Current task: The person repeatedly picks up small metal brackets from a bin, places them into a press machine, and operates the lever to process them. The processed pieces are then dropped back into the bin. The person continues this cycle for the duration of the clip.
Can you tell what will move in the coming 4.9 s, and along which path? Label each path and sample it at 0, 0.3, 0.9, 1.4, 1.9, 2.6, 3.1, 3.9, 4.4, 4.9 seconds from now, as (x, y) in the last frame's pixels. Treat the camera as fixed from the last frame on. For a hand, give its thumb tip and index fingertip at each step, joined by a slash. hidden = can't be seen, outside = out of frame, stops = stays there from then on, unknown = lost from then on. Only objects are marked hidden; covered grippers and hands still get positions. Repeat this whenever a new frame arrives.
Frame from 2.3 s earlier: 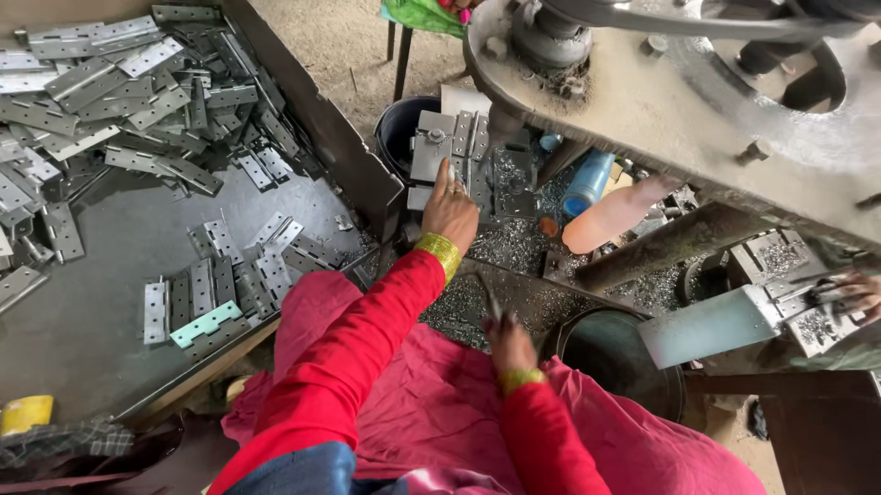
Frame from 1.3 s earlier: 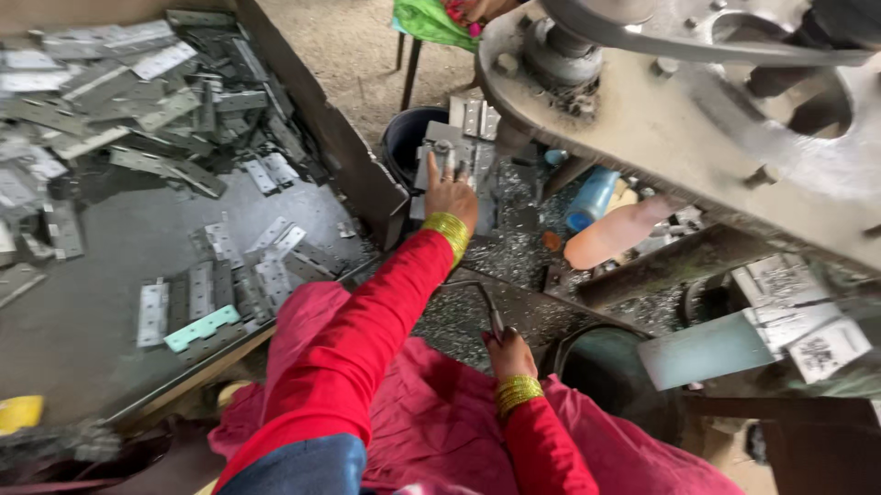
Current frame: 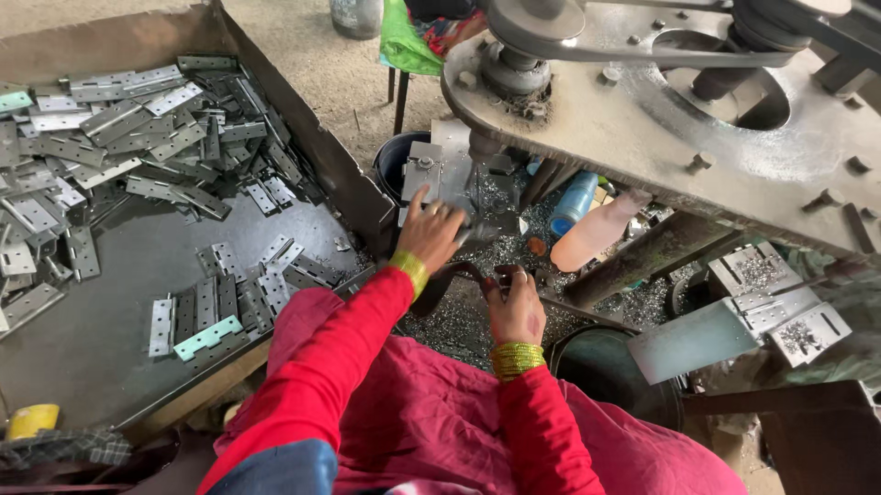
bent metal lever handle: (482, 276) (483, 280) (473, 321) (471, 323) (473, 317) (473, 306) (474, 286) (460, 277) (465, 305) (460, 328)
steel hinge: (465, 228) (459, 196) (447, 202) (443, 200) (439, 185) (447, 170) (434, 175) (434, 175) (434, 175) (436, 166)
steel hinge: (169, 325) (169, 325) (169, 325) (169, 325) (169, 325) (169, 325) (169, 325) (153, 293) (430, 207) (435, 205)
left hand: (461, 230)/(460, 216) (473, 217)/(468, 211) (452, 229)/(438, 229) (455, 229)/(441, 206) (449, 212)/(440, 202) (448, 195)/(439, 181) (376, 239)/(380, 222) (150, 297)/(145, 286) (437, 230)/(432, 220) (442, 233)/(432, 231)
right hand: (489, 282)/(503, 272) (488, 282)/(499, 275) (468, 327)/(484, 325) (469, 333)/(481, 334) (472, 335)/(485, 335) (472, 328)/(486, 329) (487, 311)/(507, 320) (468, 303)/(494, 295) (463, 331)/(480, 308) (453, 340)/(474, 335)

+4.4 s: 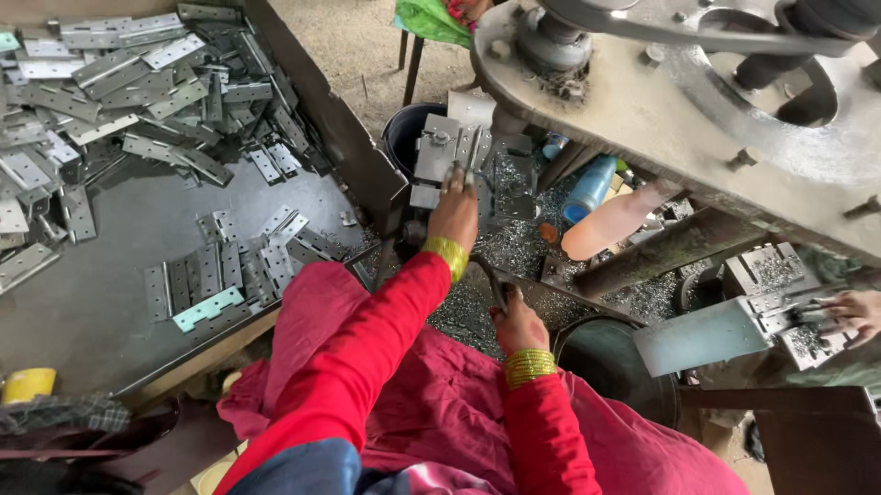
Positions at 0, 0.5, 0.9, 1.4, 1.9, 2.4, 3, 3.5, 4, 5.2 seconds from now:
bent metal lever handle: (496, 283) (487, 305) (491, 293) (491, 297) (493, 298) (495, 290) (494, 261) (502, 260) (490, 297) (495, 280)
steel hinge: (472, 146) (473, 137) (476, 126) (477, 114) (478, 113) (477, 95) hidden hidden hidden hidden
steel hinge: (465, 180) (468, 178) (469, 167) (471, 156) (472, 153) (474, 137) (475, 184) (474, 183) (470, 177) (468, 147)
left hand: (472, 205)/(466, 194) (475, 208)/(463, 206) (472, 191)/(467, 187) (470, 186)/(466, 180) (469, 184)/(464, 176) (477, 172)/(470, 160) (475, 214)/(466, 198) (489, 197)/(481, 191) (477, 207)/(459, 204) (467, 183)/(463, 178)
right hand: (493, 309)/(510, 286) (480, 318)/(501, 313) (484, 316)/(499, 298) (484, 312)/(501, 311) (492, 306)/(500, 316) (494, 302)/(503, 313) (501, 273)/(534, 262) (512, 249)/(531, 242) (485, 303)/(499, 303) (496, 308)/(503, 312)

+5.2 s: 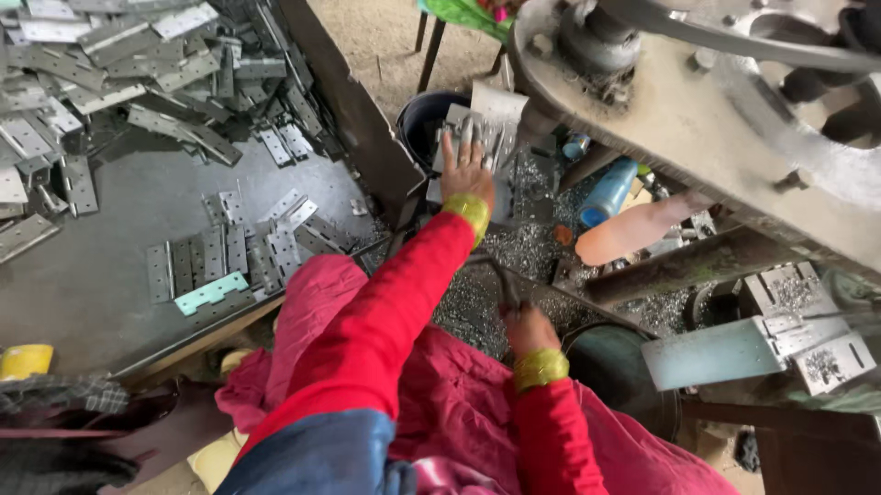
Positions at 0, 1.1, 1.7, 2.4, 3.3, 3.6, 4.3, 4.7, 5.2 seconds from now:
bent metal lever handle: (505, 283) (508, 262) (510, 281) (501, 303) (511, 289) (498, 303) (525, 261) (504, 263) (505, 288)
steel hinge: (489, 146) (494, 144) (494, 144) (497, 136) (504, 114) (507, 89) hidden hidden hidden
steel hinge: hidden (240, 234) (488, 197) (486, 178) (491, 153) (495, 135) (501, 180) (489, 185) (489, 176)
left hand: (484, 183)/(480, 177) (270, 253)/(257, 234) (495, 232)/(497, 208) (493, 204)/(484, 195) (485, 182)/(487, 163) (494, 167)/(492, 143) (518, 200)/(510, 198) (494, 216)/(476, 212) (499, 209)/(482, 196)
right hand: (504, 312)/(511, 316) (529, 261)/(548, 267) (518, 290)/(533, 284) (500, 314)/(514, 314) (504, 313)/(517, 315) (493, 324)/(508, 328) (537, 258)/(558, 249) (508, 282)/(536, 274) (498, 315)/(514, 309)

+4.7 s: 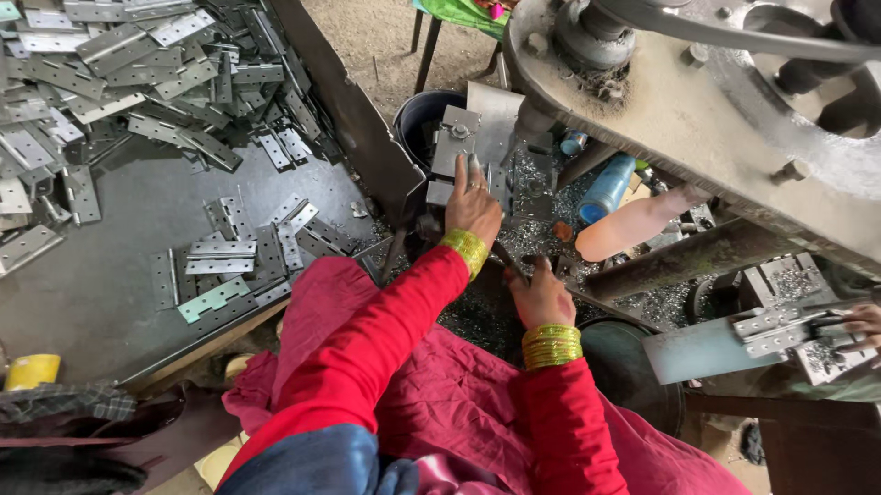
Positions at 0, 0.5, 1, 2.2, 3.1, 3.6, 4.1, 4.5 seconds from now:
bent metal lever handle: (505, 260) (507, 285) (501, 302) (515, 275) (507, 294) (499, 306) stops
steel hinge: (487, 183) (487, 175) (490, 163) (492, 144) (492, 144) (494, 136) (496, 121) (501, 108)
greenish steel hinge: (216, 302) (216, 302) (216, 302) (216, 302) (489, 192) (484, 178) (484, 165) (489, 150)
left hand: (494, 214)/(475, 210) (498, 207)/(480, 194) (496, 194)/(486, 170) (387, 209)/(392, 197) (504, 229)/(499, 211) (487, 210)/(473, 209) (489, 192)/(484, 180) (491, 187)/(486, 177)
right hand: (509, 279)/(537, 270) (500, 312)/(516, 306) (498, 311)/(512, 314) (523, 290)/(553, 285) (502, 309)/(522, 301) (491, 318)/(507, 317) stops

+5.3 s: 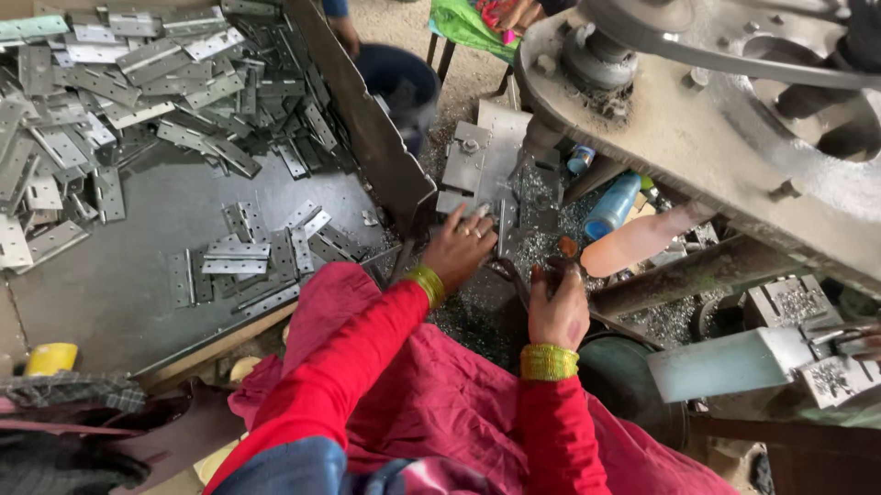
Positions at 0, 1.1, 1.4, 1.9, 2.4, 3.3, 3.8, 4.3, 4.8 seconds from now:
bent metal lever handle: (518, 278) (505, 311) (515, 301) (507, 314) (509, 308) (518, 270) (521, 273) (516, 274) (511, 274)
greenish steel hinge: (497, 226) (494, 187) (496, 174) (499, 164) (499, 155) (434, 197) (87, 346) stops
steel hinge: (235, 258) (235, 258) (235, 258) (235, 258) (235, 258) (235, 258) (235, 258) (233, 261) (481, 199)
left hand: (494, 243)/(496, 225) (491, 219)/(487, 215) (492, 207)/(489, 220) (492, 198)/(493, 189) (502, 188)/(495, 181) (458, 214)/(447, 203) (224, 250)/(222, 231) (239, 282)/(222, 268) (473, 207)/(468, 193)
right hand: (538, 273)/(555, 267) (505, 329)/(519, 329) (509, 320)/(526, 320) (505, 326)/(521, 325) (506, 326)/(518, 328) (541, 271)/(563, 270) (549, 276)/(559, 278) (537, 285)/(550, 284) (529, 291)/(541, 290)

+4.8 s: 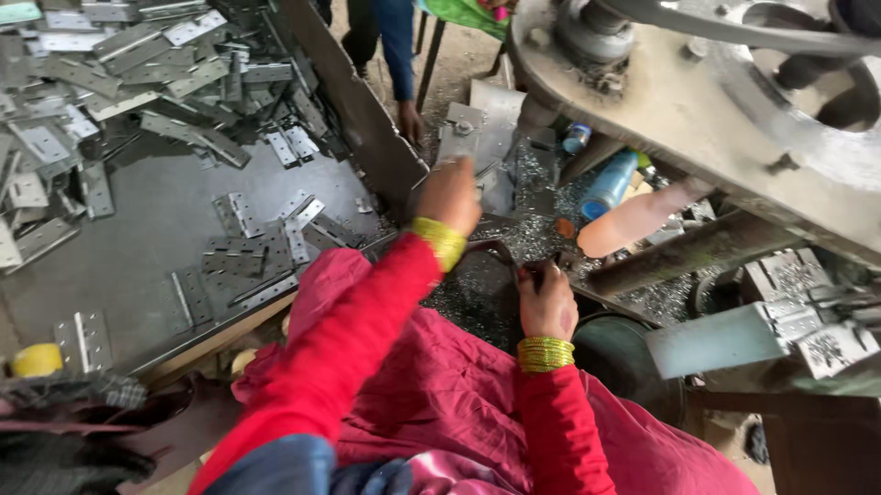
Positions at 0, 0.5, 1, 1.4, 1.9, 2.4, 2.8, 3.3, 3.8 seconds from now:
bent metal lever handle: (507, 256) (512, 256) (512, 273) (515, 273) (511, 287) (505, 299) (510, 253) (517, 259) (505, 296)
steel hinge: (475, 182) (497, 191) (491, 171) (490, 159) (487, 147) (496, 137) (496, 196) (492, 179) (491, 170)
left hand: (467, 189)/(461, 176) (498, 219)/(483, 209) (495, 210)/(479, 208) (489, 195)/(482, 200) (490, 182)/(483, 174) (498, 166)/(497, 150) (488, 232)/(483, 209) (501, 197)/(489, 193) (489, 195)/(485, 182)
right hand: (525, 272)/(537, 271) (511, 267)/(528, 259) (508, 297)/(528, 291) (511, 304)/(523, 306) (504, 308)/(523, 311) (501, 317)/(516, 320) (532, 254)/(568, 242) (533, 251)/(553, 248) (503, 305)/(522, 301)

